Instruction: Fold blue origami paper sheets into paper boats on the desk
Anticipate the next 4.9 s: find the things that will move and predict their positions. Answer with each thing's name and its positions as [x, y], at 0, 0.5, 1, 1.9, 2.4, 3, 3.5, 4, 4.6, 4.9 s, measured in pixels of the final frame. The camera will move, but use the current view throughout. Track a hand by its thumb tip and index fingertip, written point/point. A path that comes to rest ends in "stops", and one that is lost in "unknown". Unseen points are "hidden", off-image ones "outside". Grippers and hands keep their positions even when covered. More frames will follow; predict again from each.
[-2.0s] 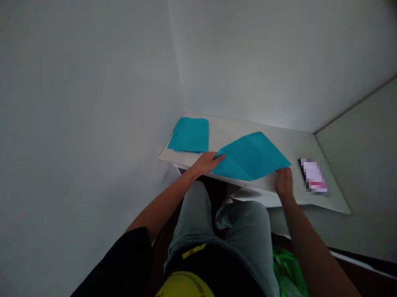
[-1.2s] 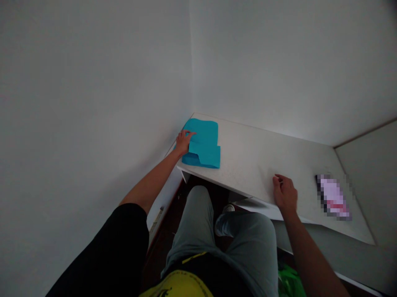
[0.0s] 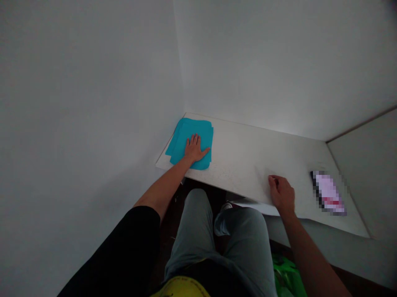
blue origami paper sheet: [193, 146] [192, 152] [240, 180] [241, 177] [241, 187] [253, 176] [245, 179] [242, 186] [241, 177] [240, 181]
left hand: [208, 147]/[199, 136] [204, 180]/[202, 162] [228, 181]/[225, 186] [216, 181]/[209, 168] [213, 202]/[225, 180] [235, 164]/[228, 166] [229, 174]/[225, 171] [225, 167]/[229, 163] [243, 179]/[241, 162] [243, 176]/[242, 164]
right hand: [270, 178]/[269, 178] [270, 177]/[269, 177] [285, 177]/[276, 176] [246, 200]/[250, 181] [259, 202]/[253, 191] [278, 182]/[271, 178] [268, 184]/[267, 185] [265, 181]/[259, 177] [256, 185]/[258, 172] [252, 196]/[247, 186]

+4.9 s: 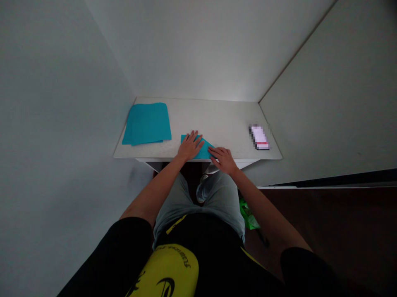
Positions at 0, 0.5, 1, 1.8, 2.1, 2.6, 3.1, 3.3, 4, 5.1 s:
left hand: [201, 143]/[201, 135] [200, 145]/[200, 135] [200, 144]/[200, 135] [196, 138]/[193, 135] [201, 158]/[199, 146] [201, 160]/[199, 146] [196, 159]/[195, 145] [194, 159]/[194, 148] [192, 157]/[194, 151] [195, 162]/[195, 146]
right hand: [211, 157]/[206, 151] [200, 153]/[200, 143] [209, 159]/[207, 148] [199, 158]/[202, 144] [204, 154]/[202, 145] [194, 143]/[194, 134] [214, 164]/[211, 150] [213, 158]/[213, 152] [215, 152]/[213, 152] [198, 162]/[199, 147]

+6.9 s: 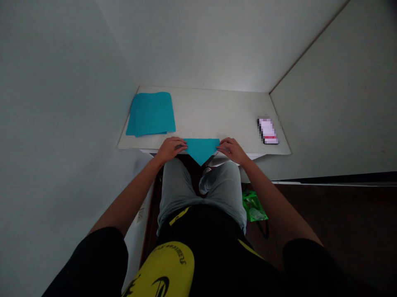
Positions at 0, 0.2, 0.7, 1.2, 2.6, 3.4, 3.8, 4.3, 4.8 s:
blue origami paper sheet: [201, 149] [201, 148] [201, 150] [198, 152] [202, 143] [205, 141] [207, 138] [206, 136] [206, 143]
left hand: [186, 148]/[187, 147] [187, 148]/[186, 139] [186, 148]/[188, 145] [186, 155]/[191, 148] [189, 149]/[190, 149] [199, 144]/[203, 135] [197, 138]/[202, 132] [200, 137]/[202, 130] [194, 149]/[200, 143]
right hand: [218, 149]/[216, 149] [216, 146]/[215, 140] [215, 147]/[212, 144] [208, 161]/[200, 146] [215, 151]/[214, 148] [211, 151]/[212, 144] [210, 145]/[216, 136] [210, 139]/[211, 126] [215, 151]/[209, 143]

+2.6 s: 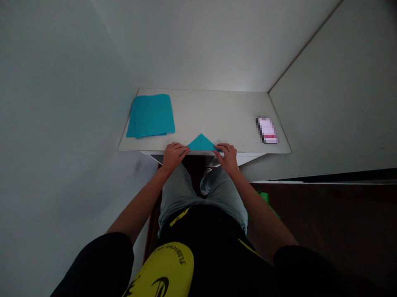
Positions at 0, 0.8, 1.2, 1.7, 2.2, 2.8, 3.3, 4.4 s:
left hand: [189, 150]/[189, 150] [198, 145]/[203, 135] [197, 138]/[202, 133] [199, 137]/[201, 131] [193, 149]/[199, 143] [196, 143]/[197, 137] [197, 145]/[204, 140] [197, 144]/[202, 141]
right hand: [214, 151]/[214, 148] [210, 151]/[212, 144] [209, 145]/[215, 136] [210, 140]/[210, 126] [214, 151]/[209, 143] [216, 143]/[216, 135] [205, 153]/[204, 140] [220, 144]/[213, 142]

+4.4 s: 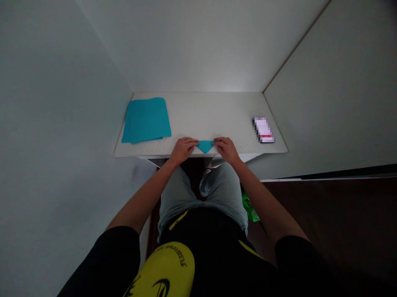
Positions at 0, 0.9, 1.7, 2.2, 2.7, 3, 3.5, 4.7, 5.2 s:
blue origami paper sheet: [205, 146] [208, 150] [203, 142] [204, 143] [200, 141] [199, 141] [201, 147] [202, 142] [200, 142]
left hand: [194, 146]/[199, 144] [205, 154]/[206, 149] [201, 138]/[197, 138] [205, 151]/[202, 140] [195, 138]/[199, 133] [195, 137]/[196, 138] [202, 139]/[199, 141] [204, 155]/[204, 141] [190, 147]/[187, 137]
right hand: [217, 146]/[211, 144] [215, 147]/[215, 140] [204, 143]/[203, 143] [204, 143]/[204, 137] [205, 139]/[204, 136] [206, 140]/[203, 140] [202, 140]/[205, 144] [207, 145]/[206, 136] [212, 146]/[214, 136]

